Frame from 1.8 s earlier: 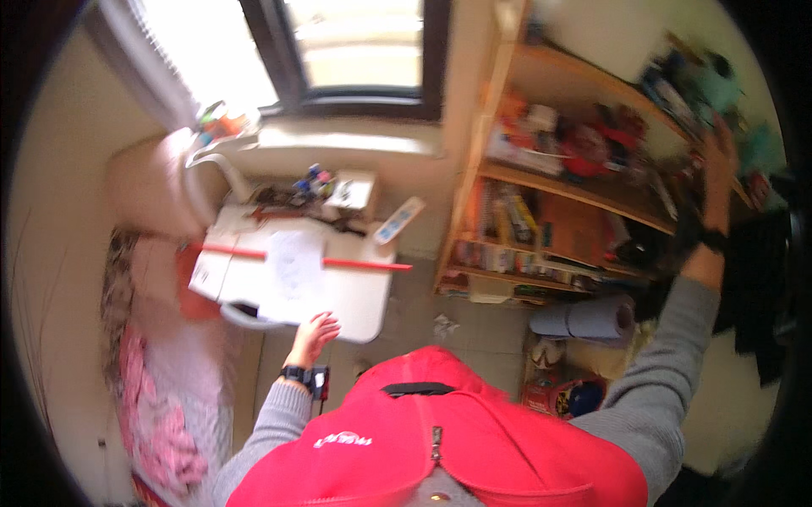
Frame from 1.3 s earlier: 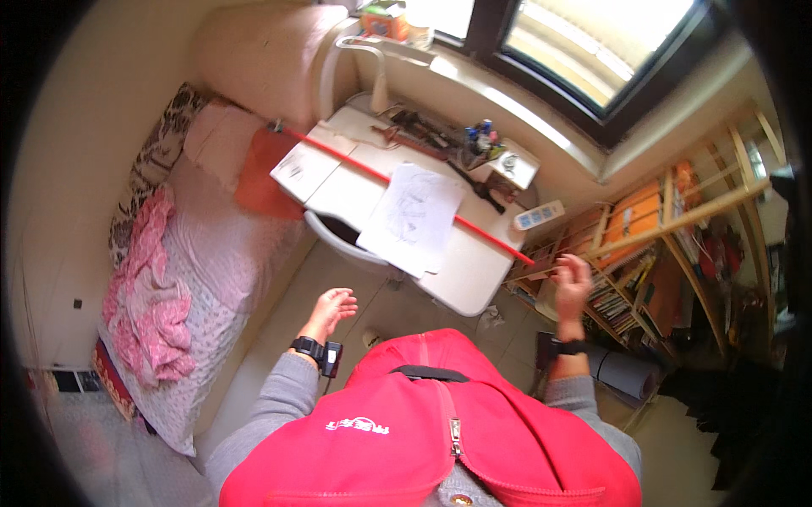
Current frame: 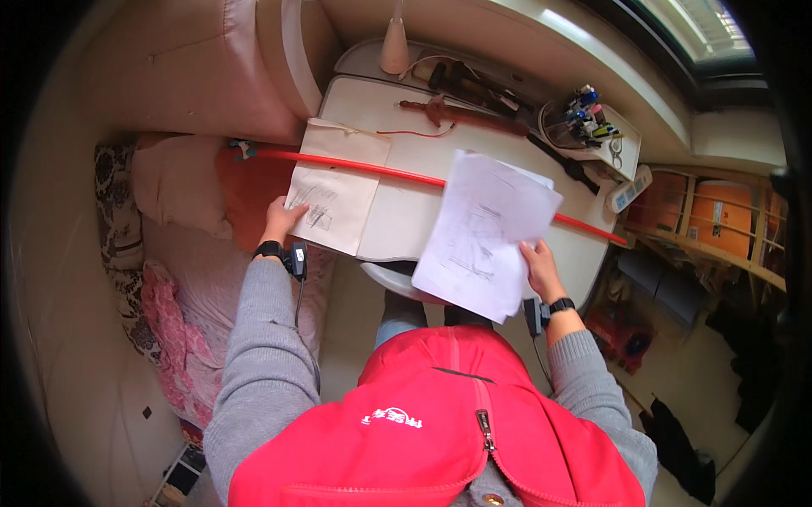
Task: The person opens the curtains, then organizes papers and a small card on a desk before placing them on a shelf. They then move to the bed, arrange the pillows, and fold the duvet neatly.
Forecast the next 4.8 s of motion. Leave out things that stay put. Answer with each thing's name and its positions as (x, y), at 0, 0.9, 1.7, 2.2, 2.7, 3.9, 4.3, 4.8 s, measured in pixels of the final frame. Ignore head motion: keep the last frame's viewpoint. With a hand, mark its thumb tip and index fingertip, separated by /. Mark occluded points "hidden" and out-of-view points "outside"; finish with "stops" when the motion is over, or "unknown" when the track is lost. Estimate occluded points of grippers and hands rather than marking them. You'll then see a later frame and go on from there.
white sheets of drawing paper: (486, 234) (513, 236) (547, 420) (551, 358) (565, 247) (559, 227) (627, 310) (732, 327)
cream sketchbook: (335, 186) (347, 257) (594, 372) (621, 327) (599, 293) (566, 284) (598, 339) (701, 325)
left hand: (305, 206)/(292, 197) (301, 279)/(314, 265) (558, 351)/(558, 345) (555, 308)/(552, 300) (541, 272)/(549, 247) (512, 262)/(519, 248) (568, 291)/(561, 279) (717, 303)/(723, 284)
right hand: (522, 245)/(519, 237) (542, 245)/(541, 236) (598, 369)/(597, 355) (608, 336)/(610, 320) (628, 318)/(626, 299) (566, 287)/(574, 271) (605, 347)/(607, 340) (693, 346)/(696, 339)

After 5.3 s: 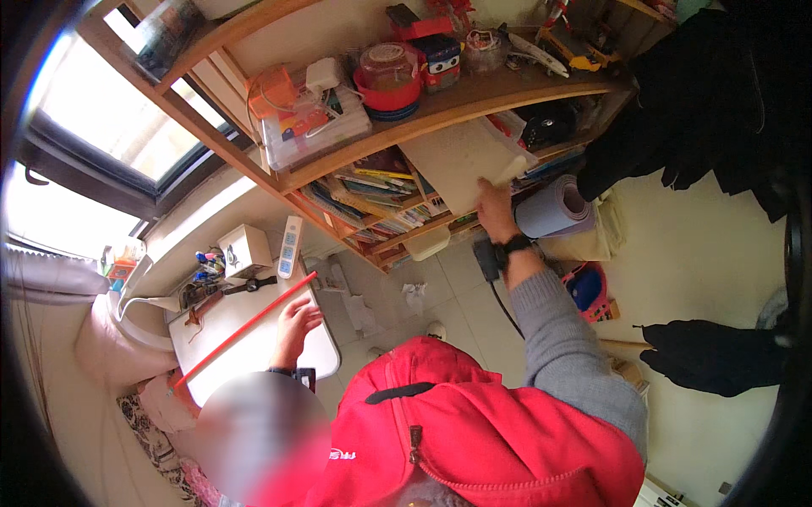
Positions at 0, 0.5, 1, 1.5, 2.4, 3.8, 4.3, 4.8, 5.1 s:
cream sketchbook: (464, 160) (457, 156) (459, 156) (456, 156) (460, 159) (317, 291) stops
left hand: (308, 306)/(309, 299) (312, 324)/(315, 318) (314, 327)/(317, 321) (315, 325)/(320, 319) (309, 343)/(312, 337) (300, 469)/(302, 465) (303, 486)/(305, 482) (298, 477)/(301, 474) (306, 479)/(308, 475)
right hand: (476, 190)/(480, 182) (459, 171)/(452, 171) (472, 182)/(468, 187) (467, 184)/(464, 184) (502, 178)/(501, 183) (349, 354)/(350, 353) unknown

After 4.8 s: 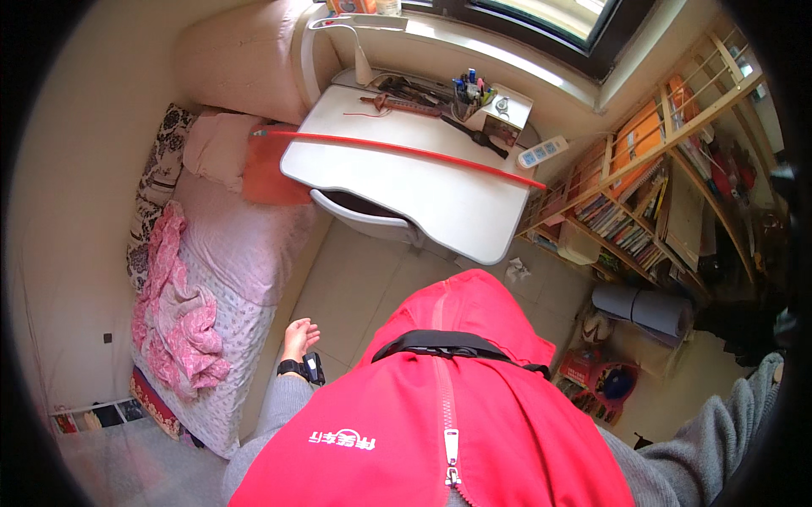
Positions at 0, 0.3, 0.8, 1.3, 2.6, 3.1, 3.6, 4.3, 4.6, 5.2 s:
left hand: (307, 320)/(309, 319) (313, 329)/(316, 327) (321, 336)/(323, 335) (324, 331)/(326, 330) (330, 335)/(332, 333) (334, 336)/(336, 335) (349, 339)/(351, 338) (368, 376)/(370, 374) (339, 375)/(340, 371) (288, 353)/(291, 352)
right hand: (505, 192)/(503, 198) (470, 204)/(469, 206) (427, 212)/(425, 209) (404, 223)/(401, 214) (371, 271)/(360, 248) (379, 282)/(361, 249) unknown

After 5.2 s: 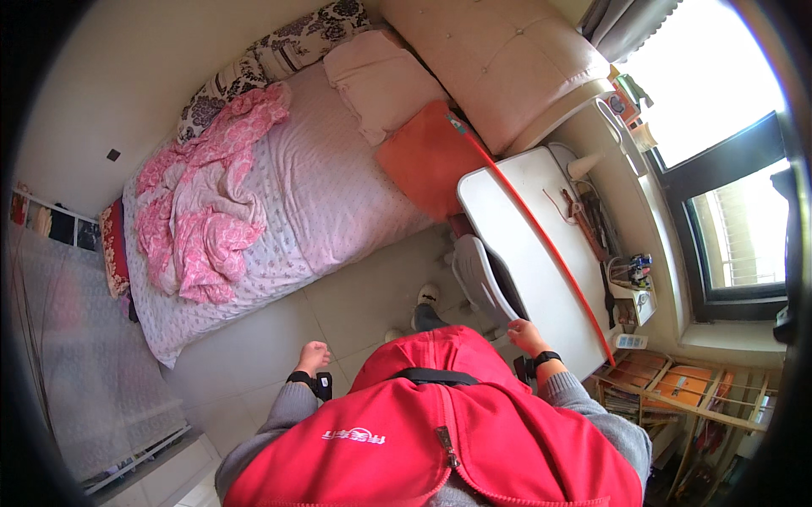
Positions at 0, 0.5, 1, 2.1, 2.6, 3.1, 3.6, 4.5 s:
long red stick with teal clip: (548, 243) (548, 243) (536, 238) (483, 142) stops
pale pink pillow towel: (381, 82) (381, 82) (381, 82) (381, 82) (381, 82) (375, 71) (349, 151) (352, 157)
peach and gray patterned pillow: hidden hidden (392, 37) (392, 37) (392, 37) (379, 28) (326, 67) (326, 67)
left hand: (323, 348)/(325, 347) (309, 299)/(311, 297) (272, 251)/(274, 249) (298, 233)/(300, 232) (308, 230)/(308, 231) (307, 243)/(309, 245) (332, 195)/(334, 205) (334, 206)/(331, 205)
right hand: (509, 332)/(508, 328) (486, 240)/(486, 238) (490, 188)/(494, 181) (480, 164)/(481, 157) (407, 135)/(406, 125) (382, 77)/(379, 83) (393, 188)/(394, 194) (425, 181)/(424, 184)

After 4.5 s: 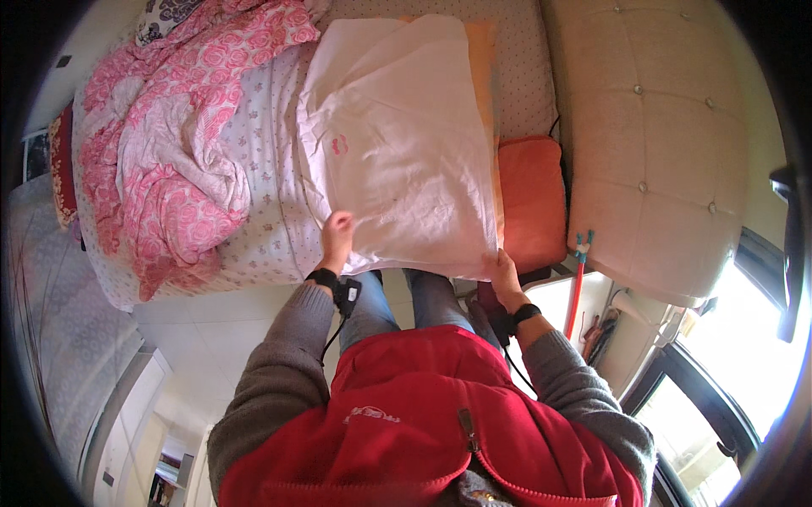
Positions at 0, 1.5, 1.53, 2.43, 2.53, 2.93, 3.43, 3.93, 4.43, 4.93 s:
pale pink pillow towel: (400, 150) (424, 161) (424, 166) (421, 162) (423, 161) (440, 190) (482, 61) (466, 36) (418, 128) (416, 133)
left hand: (353, 221)/(349, 216) (378, 223)/(376, 220) (379, 225)/(376, 222) (359, 247)/(359, 244) (378, 241)/(379, 235) (347, 249)/(355, 246) outside (271, 31)/(265, 2) (332, 233)/(327, 217) (341, 246)/(318, 224)
right hand: (486, 255)/(481, 253) (542, 324)/(508, 293) (545, 326)/(512, 297) (557, 305)/(534, 287) (557, 304)/(533, 285) (560, 326)/(548, 312) (684, 71)/(667, 58) (647, 119)/(631, 111) (520, 230)/(517, 232) (511, 237)/(525, 233)

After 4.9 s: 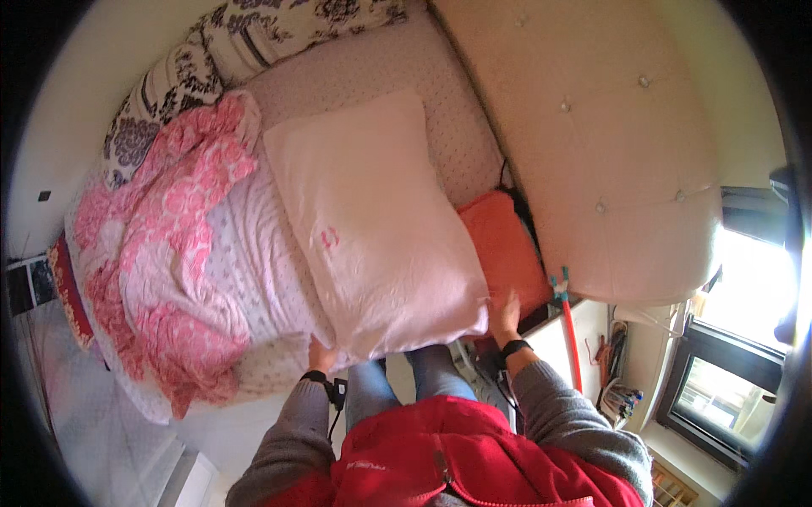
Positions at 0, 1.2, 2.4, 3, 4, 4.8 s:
pale pink pillow towel: (374, 228) (413, 104) (417, 125) stops
orange square cushion: (505, 256) (505, 256) (505, 256) (487, 250) (485, 244) (461, 247)
left hand: (340, 345)/(315, 329) (368, 135)/(360, 136) (386, 187)/(399, 184) (440, 262)/(434, 241) (435, 219)/(433, 200) (308, 429)/(301, 426)
right hand: (491, 297)/(504, 288) (479, 134)/(488, 125) (488, 169)/(474, 173) (489, 285)/(505, 271) (499, 296)/(514, 298) (433, 350)/(433, 341)

